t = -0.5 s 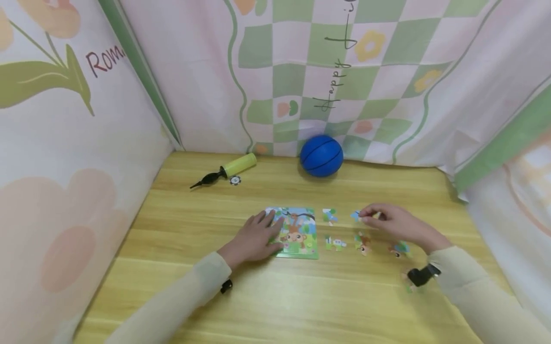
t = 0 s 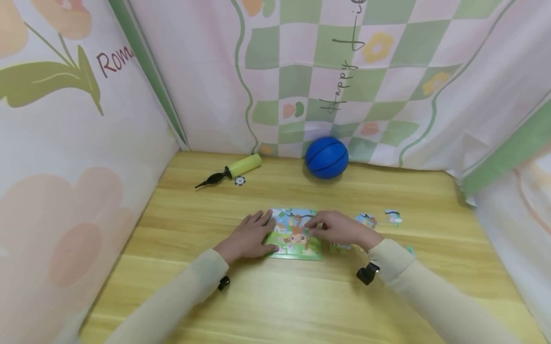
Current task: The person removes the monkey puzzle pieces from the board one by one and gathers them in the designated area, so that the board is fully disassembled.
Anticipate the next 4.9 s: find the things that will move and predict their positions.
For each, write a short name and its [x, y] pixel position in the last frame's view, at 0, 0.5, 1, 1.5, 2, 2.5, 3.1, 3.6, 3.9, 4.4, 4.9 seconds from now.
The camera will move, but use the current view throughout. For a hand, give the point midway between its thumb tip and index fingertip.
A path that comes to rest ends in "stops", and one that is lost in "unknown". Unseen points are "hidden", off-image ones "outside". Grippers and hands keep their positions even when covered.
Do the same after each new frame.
green puzzle piece with pink flower: [298, 250] [298, 250] [294, 246] [306, 244] [371, 280] [374, 280] [378, 281] [378, 281] hidden hidden hidden
right hand: [319, 230] [310, 243] [308, 242] [324, 236] [387, 272] [391, 274] [382, 231] [329, 227] [303, 236] [292, 238] [295, 234]

